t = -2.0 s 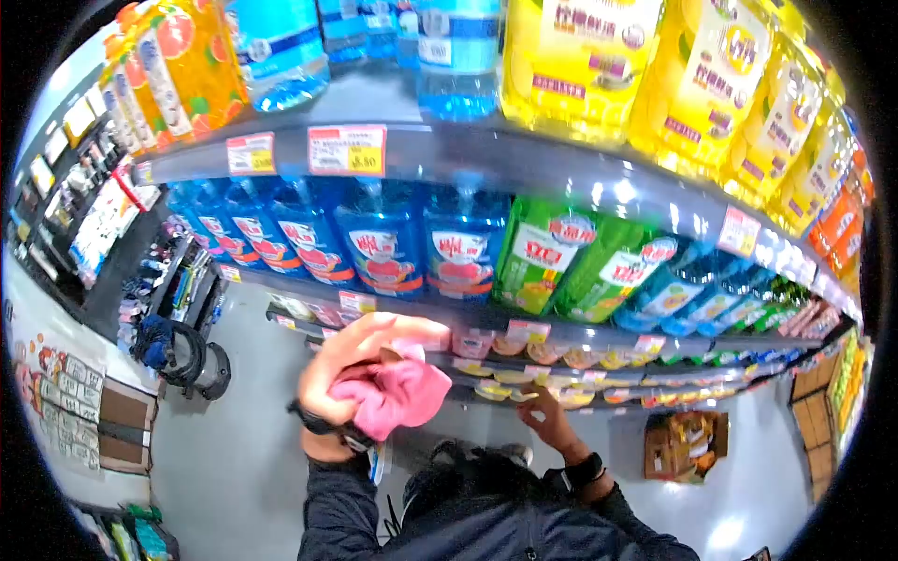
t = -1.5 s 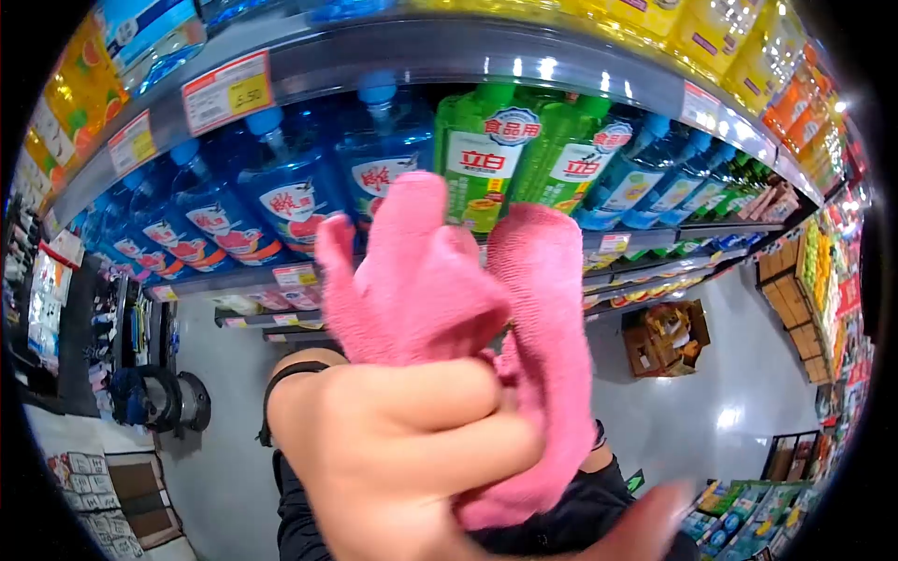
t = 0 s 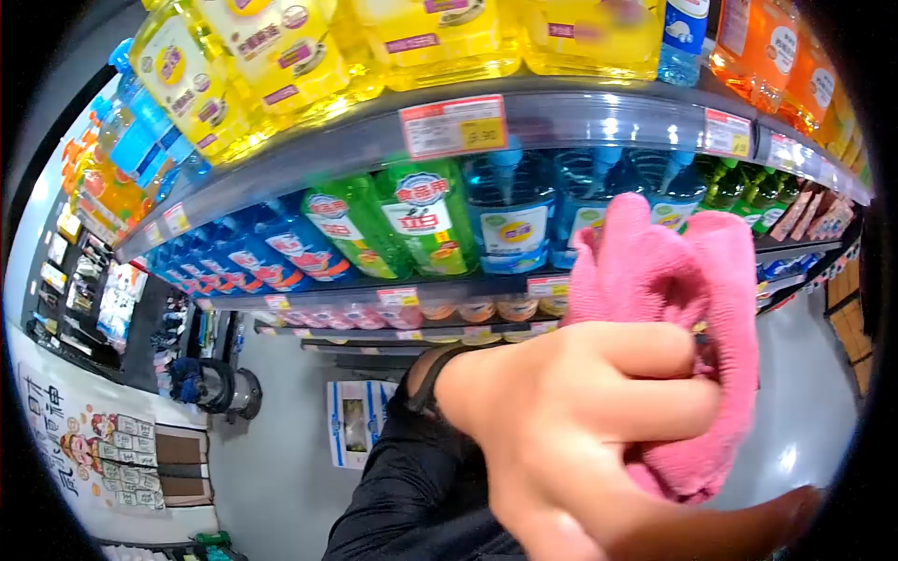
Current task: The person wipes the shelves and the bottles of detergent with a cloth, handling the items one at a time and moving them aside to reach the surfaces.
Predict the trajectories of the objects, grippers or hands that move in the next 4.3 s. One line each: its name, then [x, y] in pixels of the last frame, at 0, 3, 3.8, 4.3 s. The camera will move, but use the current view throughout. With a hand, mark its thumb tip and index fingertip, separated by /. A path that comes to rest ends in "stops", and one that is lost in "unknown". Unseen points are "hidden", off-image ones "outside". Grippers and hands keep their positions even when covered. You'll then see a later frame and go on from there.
pink cleaning cloth: [671, 309] [521, 362] [444, 355] [464, 364]
left hand: [588, 539]/[688, 462] [418, 341]/[424, 317] [438, 380]/[426, 320] [459, 366]/[459, 336]
right hand: [589, 385]/[593, 370] [517, 371]/[516, 346] [468, 353]/[470, 326] [462, 356]/[464, 325]

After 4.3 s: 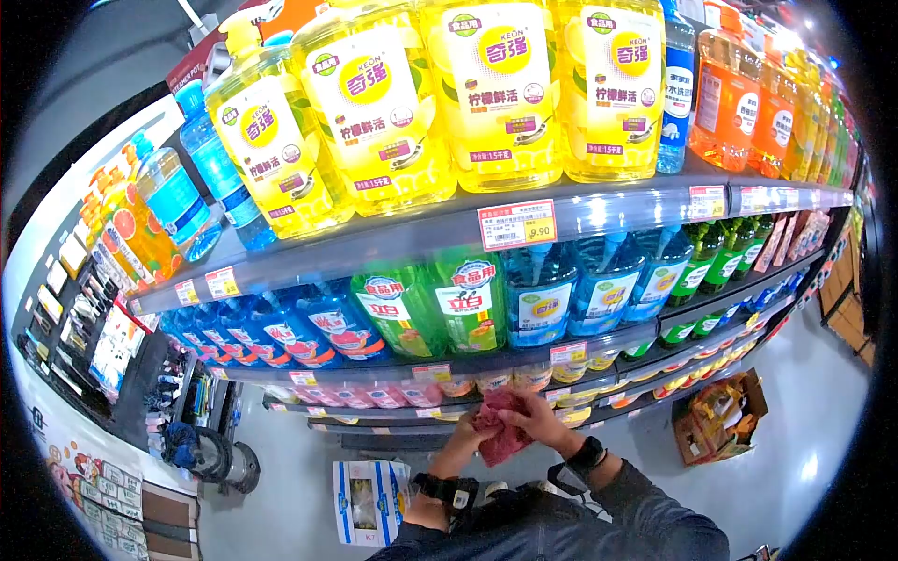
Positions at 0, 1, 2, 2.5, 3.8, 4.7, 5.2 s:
pink cleaning cloth: [501, 426] [533, 438] [544, 379] [557, 388] [463, 346] [536, 360] [528, 370]
left hand: [495, 429]/[491, 404] [515, 433]/[522, 404] [490, 348]/[489, 347] [564, 407]/[540, 352] [414, 301]/[417, 290] [480, 371]/[484, 353] [488, 375]/[489, 363]
right hand: [503, 418]/[501, 391] [540, 433]/[533, 419] [613, 330]/[602, 333] [566, 352]/[559, 339] [523, 327]/[527, 307] [557, 298]/[531, 302] [543, 331]/[528, 323]

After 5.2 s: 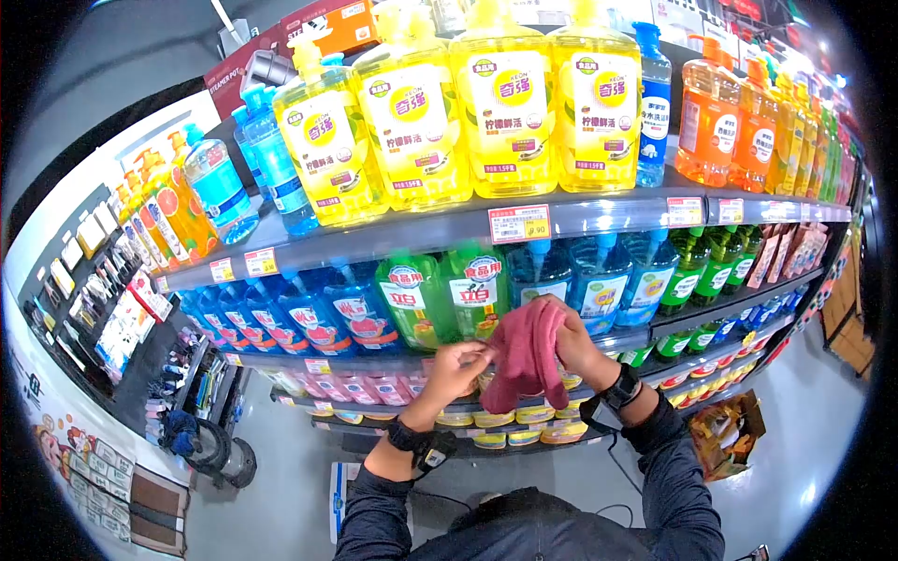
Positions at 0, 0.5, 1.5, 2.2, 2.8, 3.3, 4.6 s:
pink cleaning cloth: [526, 352] [531, 367] [508, 385] [497, 402] [529, 417] [544, 362] [540, 276]
left hand: [491, 356]/[492, 347] [488, 370]/[487, 367] [471, 375]/[472, 374] [484, 394]/[508, 382] [495, 402]/[501, 391] [505, 346]/[505, 338] [543, 287]/[539, 274]
right hand: [539, 316]/[527, 310] [558, 326]/[546, 316] [549, 379]/[540, 355] [518, 397]/[517, 367] [557, 420]/[561, 404] [593, 356]/[591, 353] [557, 286]/[573, 241]

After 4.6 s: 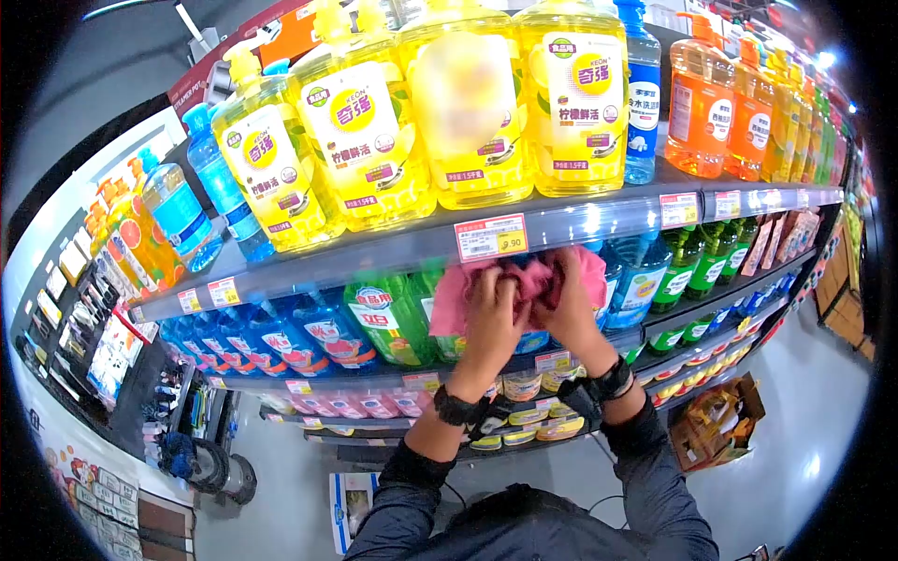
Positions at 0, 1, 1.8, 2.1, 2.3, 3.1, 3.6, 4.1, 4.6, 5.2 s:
pink cleaning cloth: [519, 290] [524, 288] [500, 279] [483, 265] [496, 278] [525, 327] [525, 350] [523, 383] [472, 429] [313, 410]
left hand: [524, 302]/[518, 288] [515, 301]/[510, 294] [568, 284]/[551, 274] [562, 289]/[547, 283] [567, 286]/[553, 283] [525, 356]/[523, 323] [520, 379]/[520, 352] [523, 403]/[523, 392] [460, 438]/[472, 431] [304, 414]/[305, 416]
right hand: [538, 300]/[554, 250] [534, 300]/[544, 258] [566, 313]/[579, 281] [557, 305]/[569, 270] [545, 306]/[559, 270] [528, 356]/[537, 324] [539, 373]/[535, 346] [552, 405]/[544, 373] [519, 424]/[503, 408] [357, 422]/[354, 404]

